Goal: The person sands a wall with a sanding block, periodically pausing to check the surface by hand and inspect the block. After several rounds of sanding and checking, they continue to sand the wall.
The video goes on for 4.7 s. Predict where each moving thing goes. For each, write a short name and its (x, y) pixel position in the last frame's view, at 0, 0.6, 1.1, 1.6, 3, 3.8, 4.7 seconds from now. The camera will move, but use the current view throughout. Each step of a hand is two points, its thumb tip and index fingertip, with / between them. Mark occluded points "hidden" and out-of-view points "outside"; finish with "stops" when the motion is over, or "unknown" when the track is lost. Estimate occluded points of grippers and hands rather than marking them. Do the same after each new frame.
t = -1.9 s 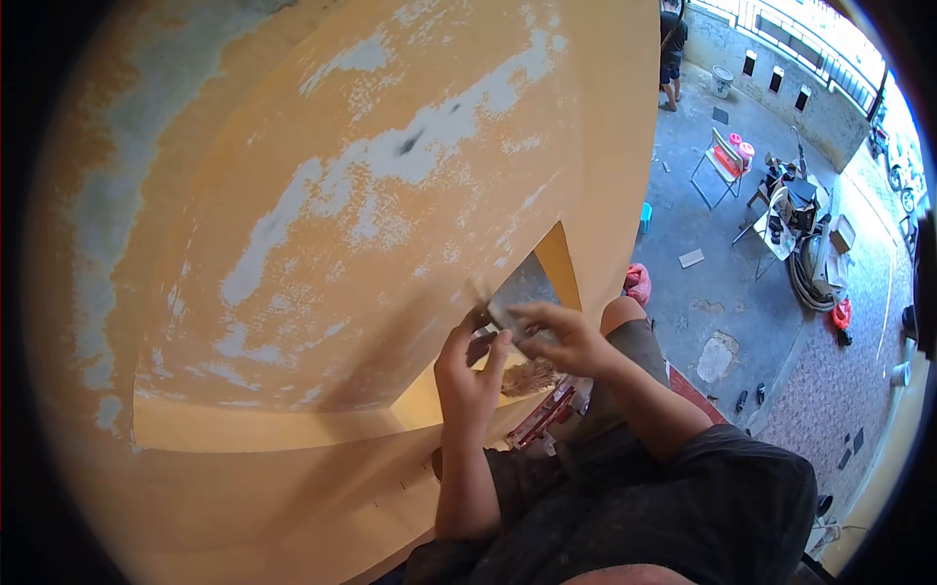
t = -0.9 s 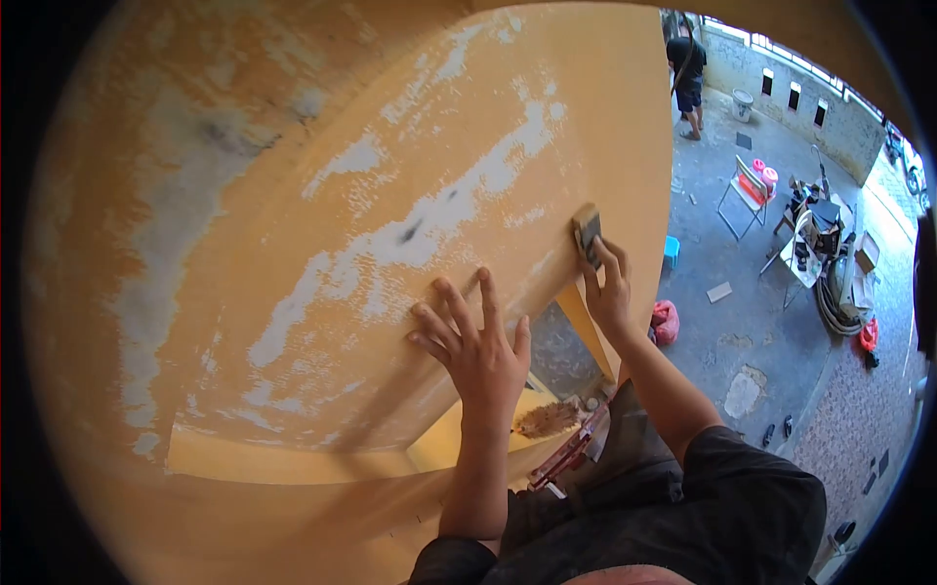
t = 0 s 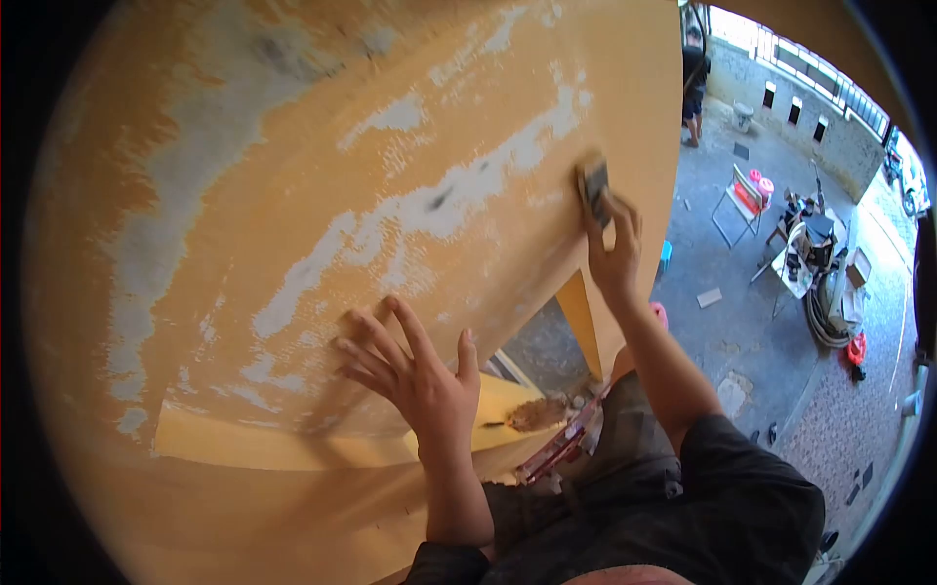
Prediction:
wooden sanding block with dark sandpaper: (594, 190) (596, 231) (593, 200) (597, 218) (594, 214) (591, 161) (629, 308)
right hand: (592, 219)/(603, 193) (594, 244)/(603, 222) (594, 242)/(605, 219) (590, 234)/(603, 209) (588, 229)/(598, 205) (588, 204)/(602, 176) (625, 330)/(638, 306)

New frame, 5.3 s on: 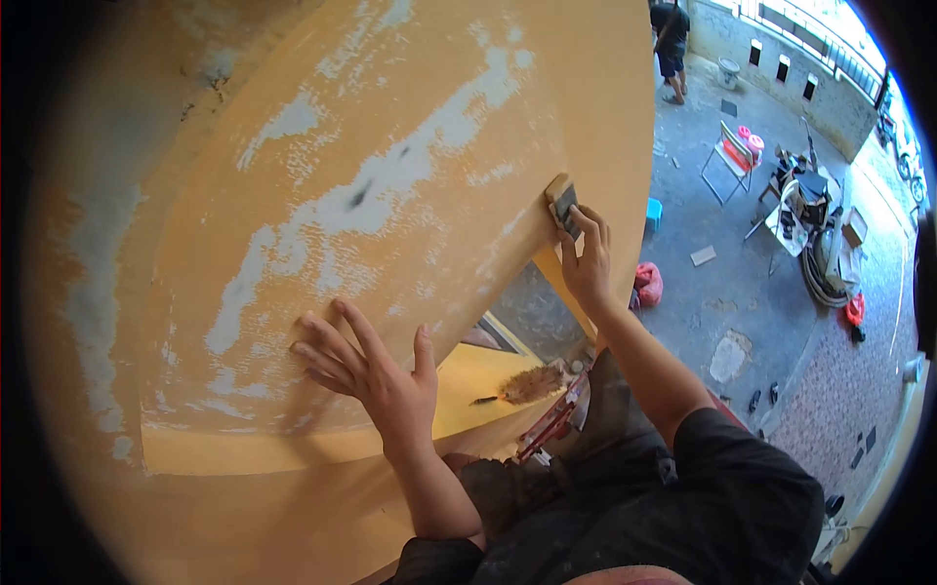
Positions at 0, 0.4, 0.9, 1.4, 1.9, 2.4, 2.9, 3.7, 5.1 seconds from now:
wooden sanding block with dark sandpaper: (565, 208) (561, 187) (555, 132) (558, 167) (579, 230) (558, 182) (566, 206) (590, 262) (464, 446)
right hand: (561, 227)/(571, 202) (559, 209)/(568, 181) (556, 172)/(567, 142) (555, 192)/(568, 163) (576, 254)/(587, 227) (554, 213)/(568, 185) (561, 227)/(573, 203) (590, 283)/(597, 260) (488, 439)/(460, 438)

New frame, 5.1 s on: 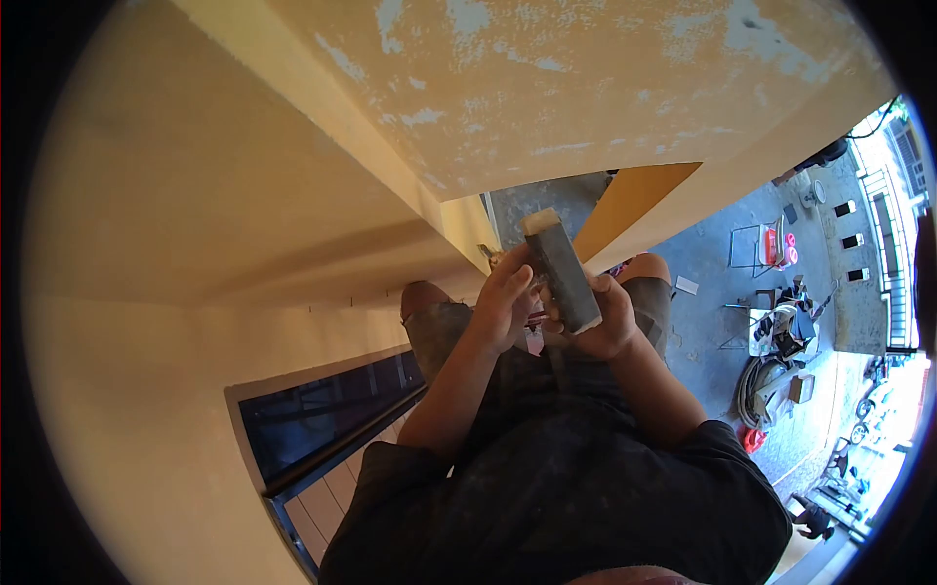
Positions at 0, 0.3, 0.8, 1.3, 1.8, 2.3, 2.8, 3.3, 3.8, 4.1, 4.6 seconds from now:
wooden sanding block with dark sandpaper: (562, 272) (553, 281) (551, 272) (567, 262) (567, 263) (547, 266) (583, 266) (648, 242) (748, 148) (761, 129) (735, 153)
left hand: (523, 268)/(549, 244) (534, 277)/(547, 244) (552, 280)/(538, 240) (568, 286)/(542, 236) (567, 284)/(552, 245) (552, 288)/(529, 255) (583, 280)/(554, 240) (636, 244)/(615, 187) (666, 151)/(672, 93) (666, 155)/(658, 85) (665, 158)/(652, 85)
right hand: (594, 278)/(553, 262) (585, 285)/(544, 274) (571, 295)/(563, 269) (573, 294)/(575, 265) (574, 300)/(573, 270) (562, 315)/(567, 278) (587, 305)/(596, 277) (640, 274)/(654, 251) (731, 158)/(755, 151) (739, 147)/(763, 142) (719, 159)/(743, 153)

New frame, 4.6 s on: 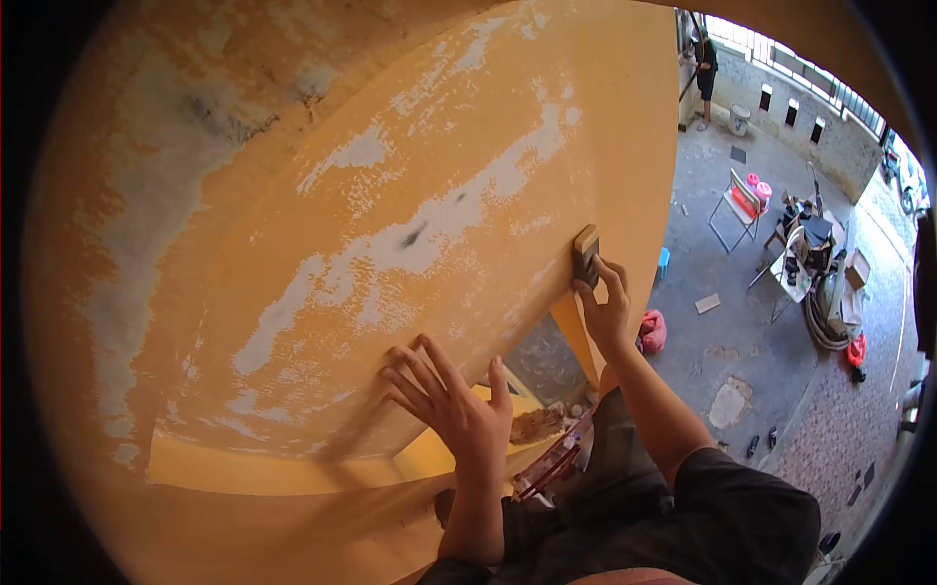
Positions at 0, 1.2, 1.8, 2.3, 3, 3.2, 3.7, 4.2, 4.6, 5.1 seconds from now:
wooden sanding block with dark sandpaper: (586, 257) (587, 237) (588, 236) (578, 283) (605, 160) (593, 220) (591, 235) (584, 247) (586, 233) (570, 175)
left hand: (492, 363)/(422, 338) (496, 371)/(430, 343) (494, 368)/(432, 342) (493, 372)/(429, 343) (496, 366)/(429, 342) (494, 368)/(431, 343) (504, 364)/(428, 342) (514, 362)/(429, 342) (529, 375)/(505, 333) (509, 351)/(489, 302)
right hand: (577, 276)/(592, 252) (577, 263)/(595, 234) (577, 265)/(596, 233) (580, 311)/(588, 258) (594, 201)/(619, 166) (584, 245)/(601, 219) (582, 253)/(597, 230) (578, 266)/(593, 242) (578, 250)/(591, 226) (568, 223)/(584, 192)

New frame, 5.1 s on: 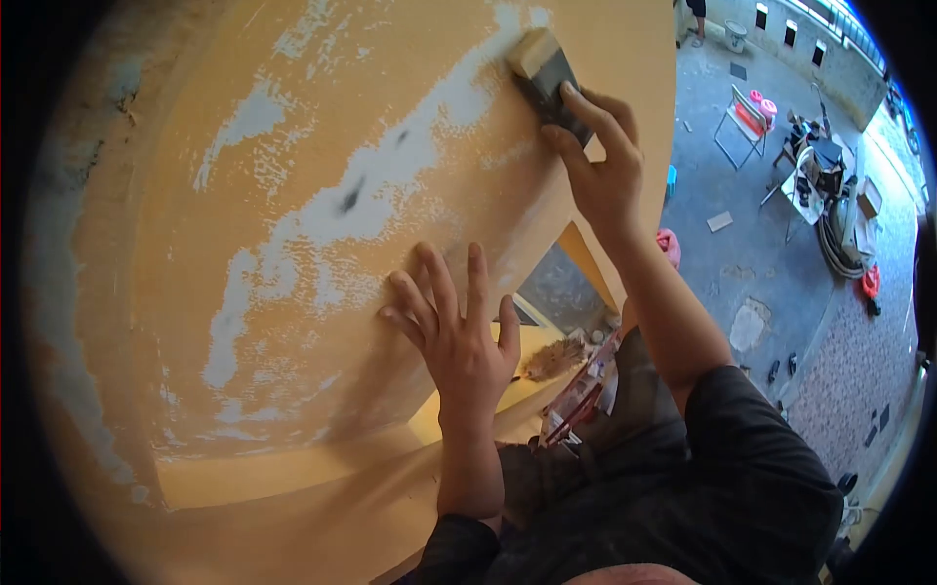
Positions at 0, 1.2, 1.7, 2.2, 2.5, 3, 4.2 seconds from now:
wooden sanding block with dark sandpaper: (552, 88) (587, 161) (585, 175) (581, 121) (589, 154) (574, 159) (589, 163)
left hand: (506, 305)/(473, 251) (525, 350)/(486, 285) (435, 327)/(409, 290) (446, 326)/(415, 285) (458, 310)/(396, 261) (447, 323)/(390, 271) (442, 330)/(354, 301)
right hand: (558, 145)/(573, 106) (580, 178)/(595, 148) (576, 195)/(591, 165) (579, 166)/(594, 133) (585, 185)/(598, 152) (569, 190)/(584, 158) (579, 192)/(595, 162)

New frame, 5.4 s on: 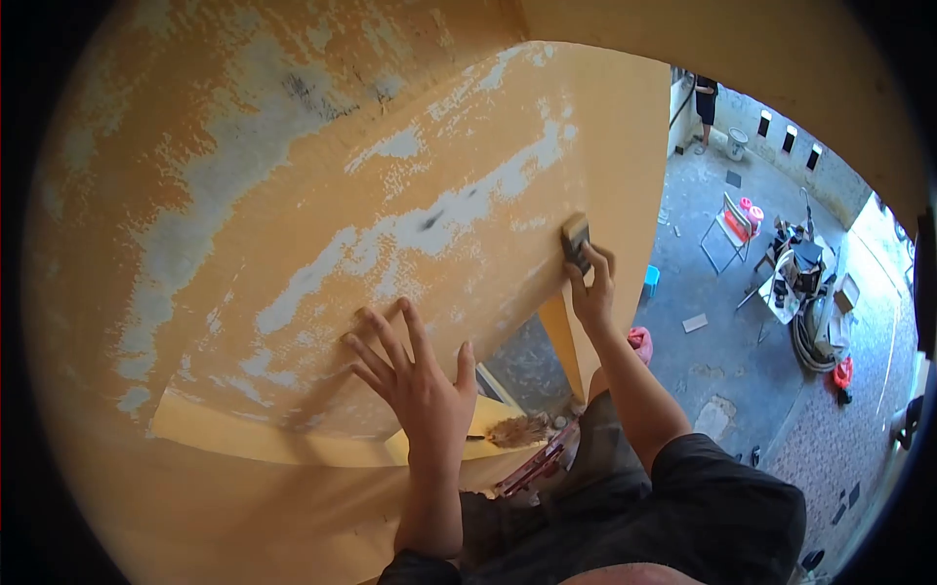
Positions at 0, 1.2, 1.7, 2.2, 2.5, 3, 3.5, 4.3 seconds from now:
wooden sanding block with dark sandpaper: (577, 244) (613, 313) (613, 354) (573, 384) (572, 392) (582, 395) (585, 373) (574, 193)
right hand: (571, 265)/(586, 245) (608, 331)/(619, 314) (611, 374)/(622, 353) (571, 409)/(580, 381) (572, 419)/(581, 392) (582, 422)/(592, 396) (582, 393)/(592, 366) (568, 208)/(582, 181)

